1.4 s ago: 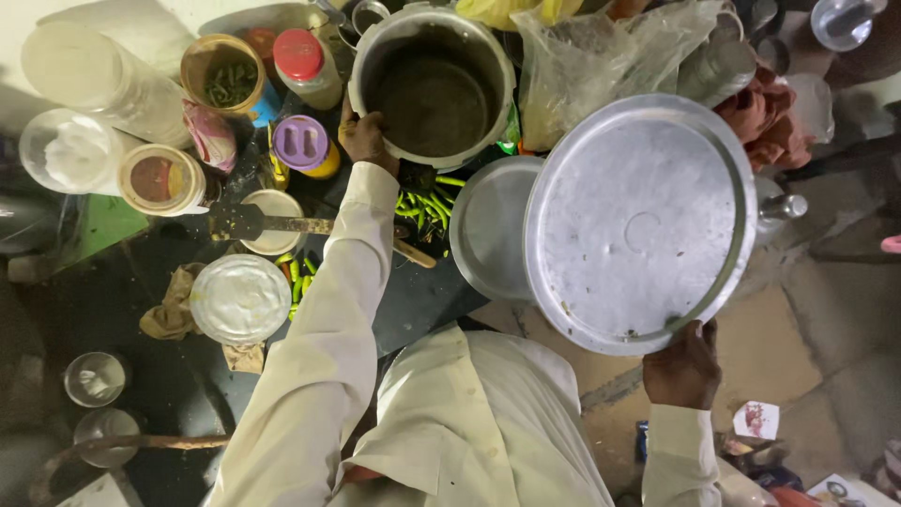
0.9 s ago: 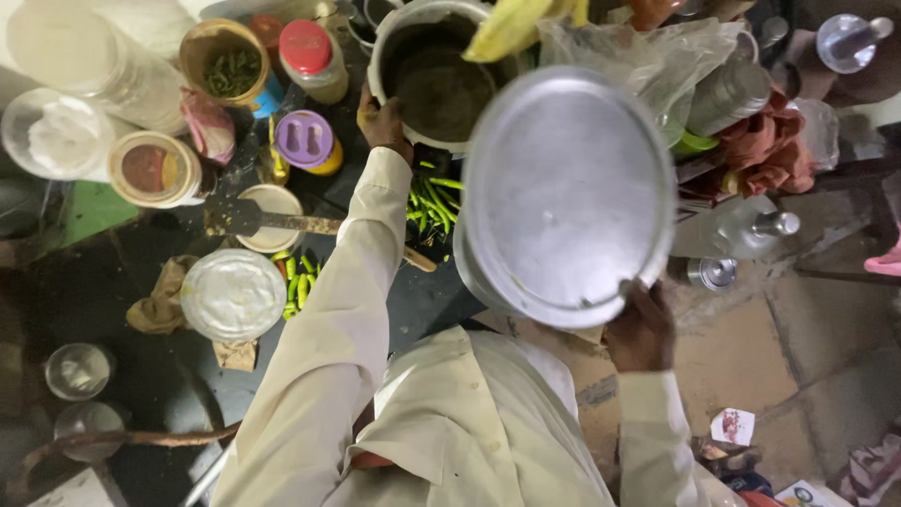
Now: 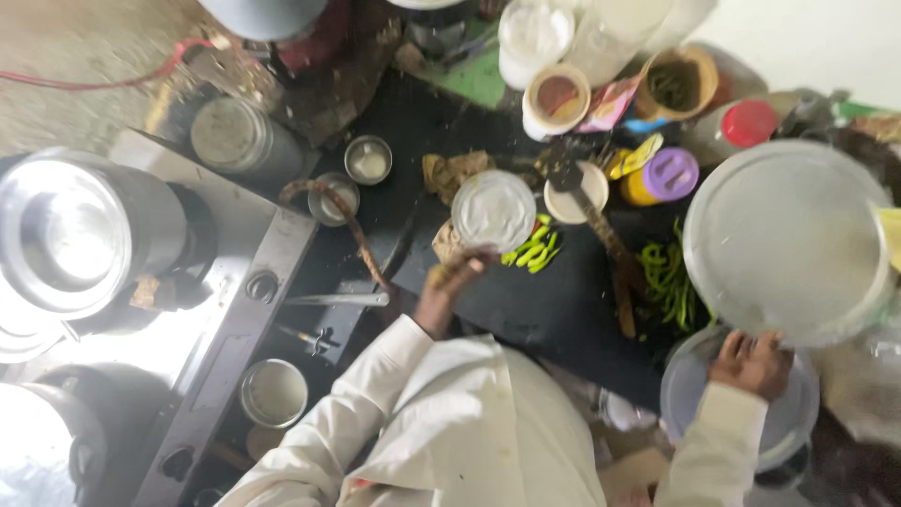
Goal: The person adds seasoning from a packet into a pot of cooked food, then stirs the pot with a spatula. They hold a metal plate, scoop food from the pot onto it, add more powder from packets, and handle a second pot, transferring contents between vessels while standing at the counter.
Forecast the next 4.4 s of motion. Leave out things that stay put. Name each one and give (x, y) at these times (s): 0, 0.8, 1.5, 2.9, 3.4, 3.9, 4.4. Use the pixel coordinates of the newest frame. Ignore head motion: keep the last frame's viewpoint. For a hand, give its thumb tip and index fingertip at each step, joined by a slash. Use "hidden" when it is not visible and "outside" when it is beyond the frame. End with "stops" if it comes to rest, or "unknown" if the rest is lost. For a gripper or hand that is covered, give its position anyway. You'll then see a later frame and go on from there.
large round aluminium lid plate: (786, 242) (381, 67) stops
metal spatula with wooden handle: (598, 230) (597, 216) outside outside outside outside outside
left hand: (475, 264)/(487, 249) (354, 235)/(366, 224) (333, 244)/(344, 229) (367, 216)/(382, 208) (370, 220)/(388, 216) (364, 242)/(373, 230) (366, 249)/(377, 239)
right hand: (774, 327)/(785, 321) (600, 242)/(611, 222) outside outside outside outside outside

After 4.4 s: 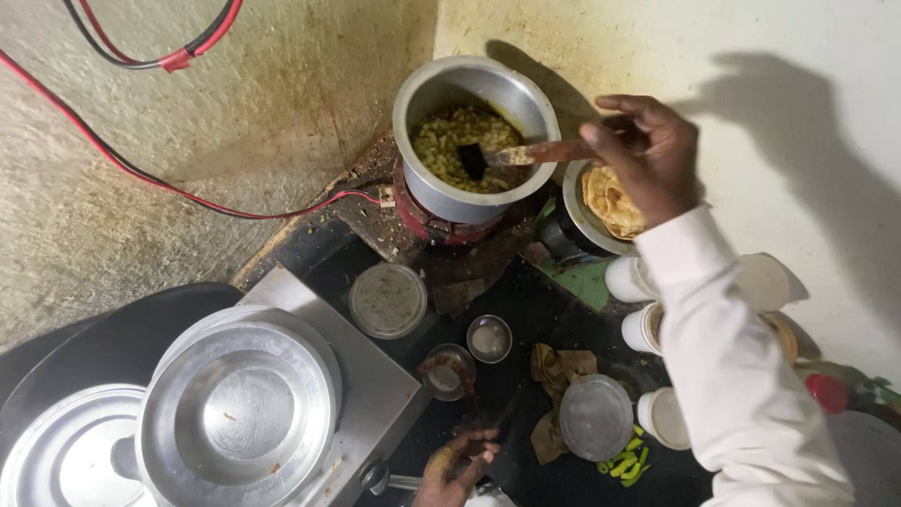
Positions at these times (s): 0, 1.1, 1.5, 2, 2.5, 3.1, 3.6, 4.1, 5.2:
metal spatula with wooden handle: (535, 154) (511, 157) (532, 117) (504, 132) (565, 134) (557, 133) (572, 131) (518, 161) (572, 166)
left hand: (490, 453)/(493, 437) (485, 459)/(489, 440) (478, 461)/(481, 440) (480, 462)/(484, 442) (485, 463)/(489, 442) (483, 467)/(486, 447) (487, 467)/(490, 446) (494, 466)/(498, 446) (387, 300)/(420, 245)
right hand: (579, 145)/(586, 112) (527, 156)/(523, 153) (549, 120)/(546, 119) (532, 121)/(531, 117) (590, 114)/(589, 112) (568, 125)/(571, 122) (595, 133)/(597, 130) (555, 158)/(558, 151) (633, 174)/(634, 175)

